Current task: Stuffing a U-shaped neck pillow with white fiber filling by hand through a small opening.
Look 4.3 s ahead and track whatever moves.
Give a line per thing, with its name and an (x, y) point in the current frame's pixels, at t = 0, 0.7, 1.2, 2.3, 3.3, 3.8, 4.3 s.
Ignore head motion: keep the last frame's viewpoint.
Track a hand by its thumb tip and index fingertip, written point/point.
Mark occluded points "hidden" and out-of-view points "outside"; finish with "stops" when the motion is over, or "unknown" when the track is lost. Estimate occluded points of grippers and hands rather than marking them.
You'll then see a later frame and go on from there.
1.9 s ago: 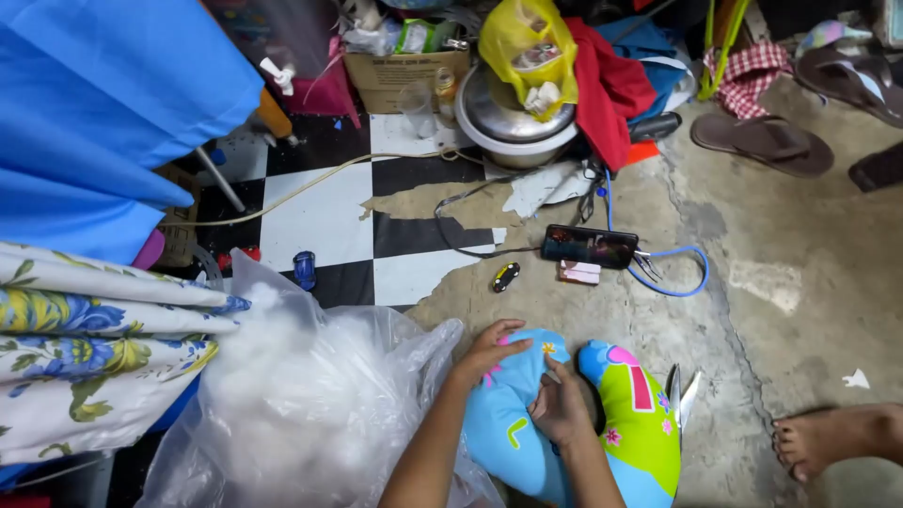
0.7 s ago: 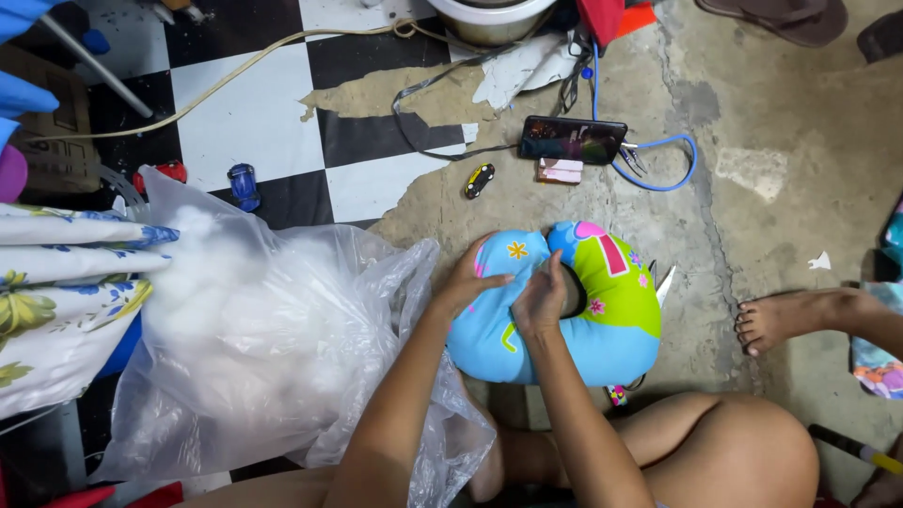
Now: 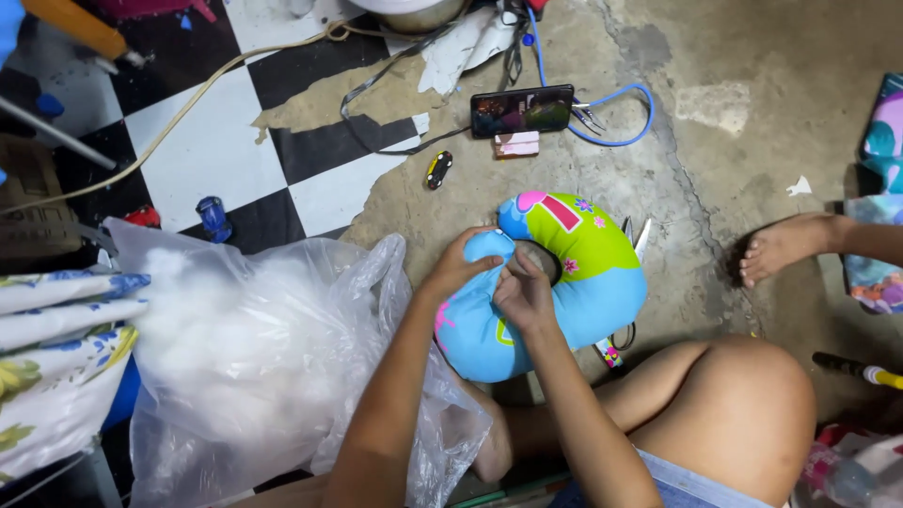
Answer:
clear plastic bag of fiber filling: (282, 360) (282, 360) (282, 360) (282, 360) (282, 360) (279, 338) (283, 348)
left hand: (509, 260)/(498, 228) (487, 244)/(482, 235) (490, 266)/(480, 258) (482, 276)/(457, 262) (452, 251)/(435, 209) (338, 419)/(345, 373) (319, 374)/(338, 344)
right hand: (519, 250)/(505, 252) (505, 262)/(487, 264) (498, 270)/(494, 254) (498, 284)/(491, 286) (490, 293)/(489, 280) (380, 366)/(353, 353) (341, 368)/(329, 342)

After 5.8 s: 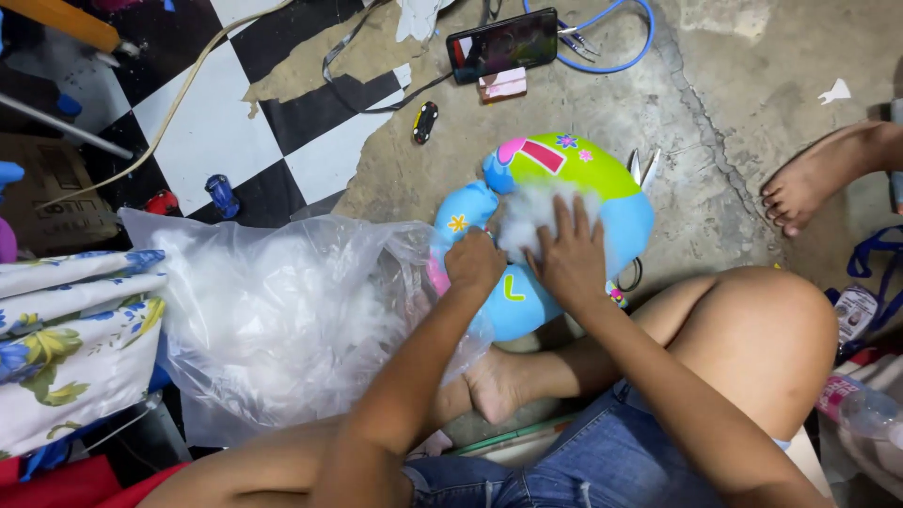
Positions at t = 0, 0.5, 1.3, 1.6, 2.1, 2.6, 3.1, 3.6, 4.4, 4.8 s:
blue and green U-shaped neck pillow: (543, 261) (546, 254) (564, 247) (549, 253) (563, 256) (560, 239) (560, 240) (557, 257) (555, 264) (543, 270)
clear plastic bag of fiber filling: (296, 325) (296, 325) (296, 325) (296, 325) (296, 325) (296, 325) (296, 325) (296, 325) (284, 311) (295, 313)
clump of white fiber filling: (539, 219) (528, 216) (486, 257) (483, 249) (499, 274) (503, 260) (509, 251) (511, 243) (509, 251) hidden
left hand: (496, 249)/(479, 243) (476, 250)/(477, 243) (458, 257)/(461, 246) (459, 256)/(455, 242) (471, 252)/(477, 253) (476, 266)/(470, 254) (480, 247)/(482, 257) (493, 252)/(481, 259) (429, 253)/(418, 251) (463, 225)/(460, 219)
right hand: (526, 252)/(541, 231) (534, 232)/(530, 219) (494, 241)/(493, 229) (493, 224)/(481, 214) (490, 256)/(481, 237) (499, 253)/(491, 242) (507, 248)/(512, 236) (502, 253)/(524, 231) (516, 251)/(525, 232) (472, 255)/(507, 245)

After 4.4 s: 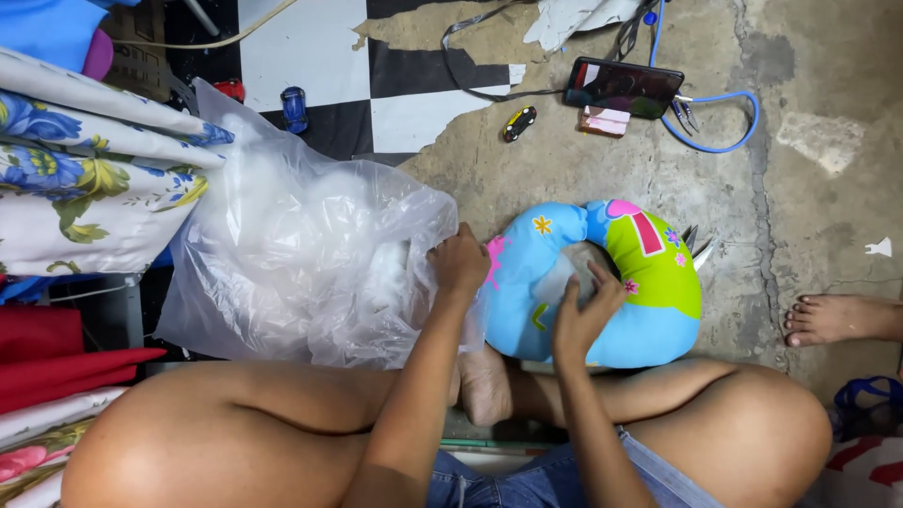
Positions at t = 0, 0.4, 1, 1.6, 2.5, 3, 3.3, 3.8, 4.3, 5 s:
left hand: (481, 248)/(469, 242) (540, 235)/(530, 228) (514, 233)/(508, 226) (543, 229)/(533, 216) (541, 238)/(534, 230) (535, 202)/(519, 211) (535, 221)/(515, 229) (531, 224)/(514, 202) (540, 263)/(532, 225) (551, 274)/(538, 236)
right hand: (574, 278)/(590, 264) (534, 265)/(561, 269) (543, 263)/(552, 260) (536, 245)/(531, 252) (533, 247)/(534, 256) (538, 236)/(539, 245) (524, 232)/(542, 247) (544, 250)/(550, 253) (458, 272)/(461, 247) (435, 276)/(420, 258)

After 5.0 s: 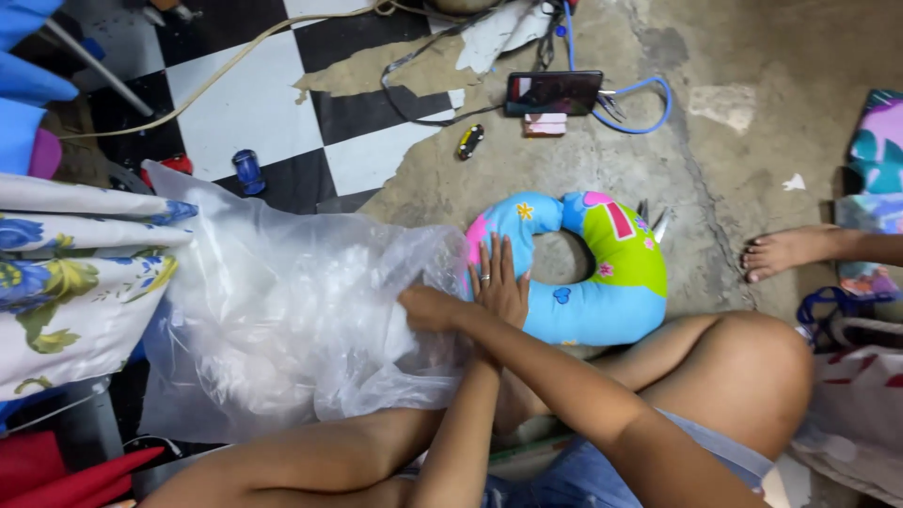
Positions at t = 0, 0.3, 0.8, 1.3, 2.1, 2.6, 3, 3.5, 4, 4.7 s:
blue and green U-shaped neck pillow: (567, 289) (577, 288) stops
clump of white fiber filling: (397, 327) (443, 293) (443, 313) (527, 277) (559, 269) (548, 261) (552, 270) (541, 267) (554, 260) (551, 251)
left hand: (528, 271)/(507, 239) (476, 348)/(489, 340) (420, 306)/(433, 284) (397, 325)/(400, 293) (519, 249)/(520, 243) (536, 253)/(536, 254) (525, 261)/(526, 246) (547, 284)/(540, 262) (542, 257)/(530, 249) (538, 271)/(540, 249)
right hand: (420, 299)/(401, 286) (467, 277)/(435, 273) (418, 360)/(435, 279) (538, 254)/(554, 241) (572, 275)/(553, 236) (527, 250)/(524, 219) (574, 240)/(554, 239) (540, 263)/(546, 237) (543, 270)/(545, 250) (534, 243)/(544, 245)

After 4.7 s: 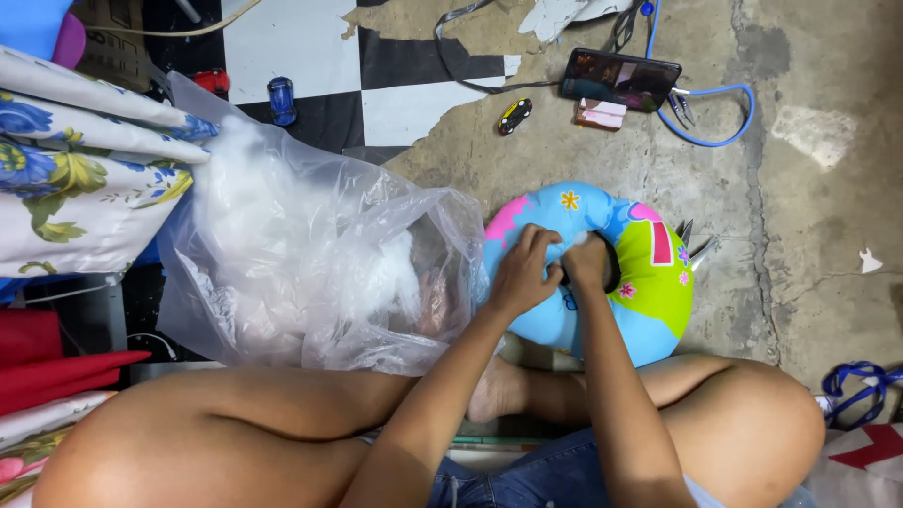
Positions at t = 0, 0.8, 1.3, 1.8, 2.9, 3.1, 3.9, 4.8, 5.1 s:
blue and green U-shaped neck pillow: (595, 294) (592, 284) (591, 286) (590, 281) (589, 277) (592, 276) (598, 280) (587, 282) (589, 276)
left hand: (550, 265)/(557, 242) (565, 245)/(569, 220) (556, 238)/(562, 201) (563, 250)/(565, 211) (553, 203)/(542, 186) (560, 205)/(549, 185) (548, 210)/(574, 185) (559, 242)/(568, 203) (558, 243)/(568, 211)
right hand: (556, 234)/(567, 238) (579, 182)/(537, 196) (596, 219)/(562, 234) (601, 191)/(548, 211) (573, 213)/(551, 211) (574, 213)/(550, 211) (579, 217)/(567, 219) (581, 228)/(564, 223) (592, 219)/(577, 208)

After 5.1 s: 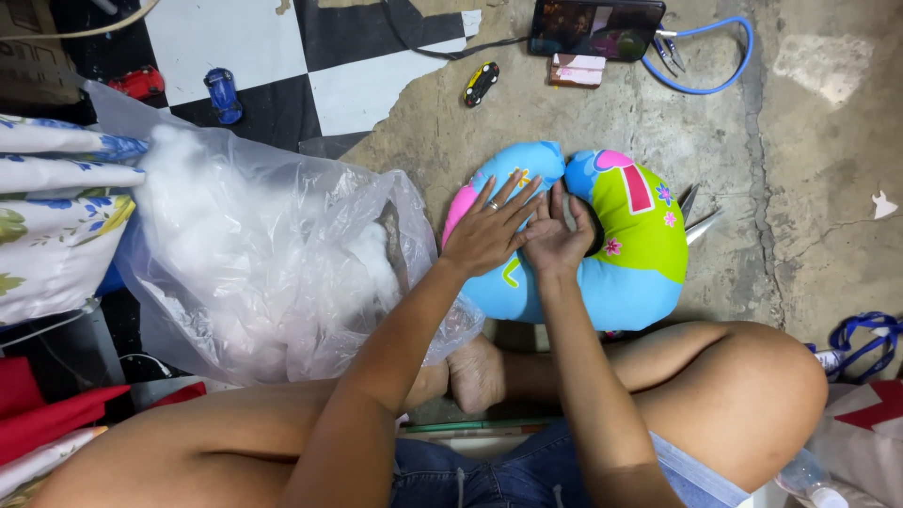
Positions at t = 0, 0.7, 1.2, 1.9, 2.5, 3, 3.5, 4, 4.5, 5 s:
blue and green U-shaped neck pillow: (576, 262) (584, 270) (581, 273) (587, 275) (593, 280) (596, 280) (596, 276) (596, 272) (598, 268) (604, 264)
left hand: (539, 232)/(547, 195) (554, 188)/(546, 180) (552, 126)/(551, 139) (544, 169)/(525, 174) (560, 177)/(545, 166) (549, 209)/(536, 195) (550, 189)/(539, 179) (530, 192)/(514, 189) (533, 194)/(518, 179) (553, 201)/(525, 170)
right hand: (576, 198)/(559, 186) (547, 213)/(547, 199) (560, 245)/(538, 235) (561, 215)/(570, 223) (556, 232)/(561, 221) (563, 229)/(563, 240) (570, 250)/(553, 240) (537, 216)/(530, 221) (526, 195)/(511, 198) (554, 186)/(532, 200)

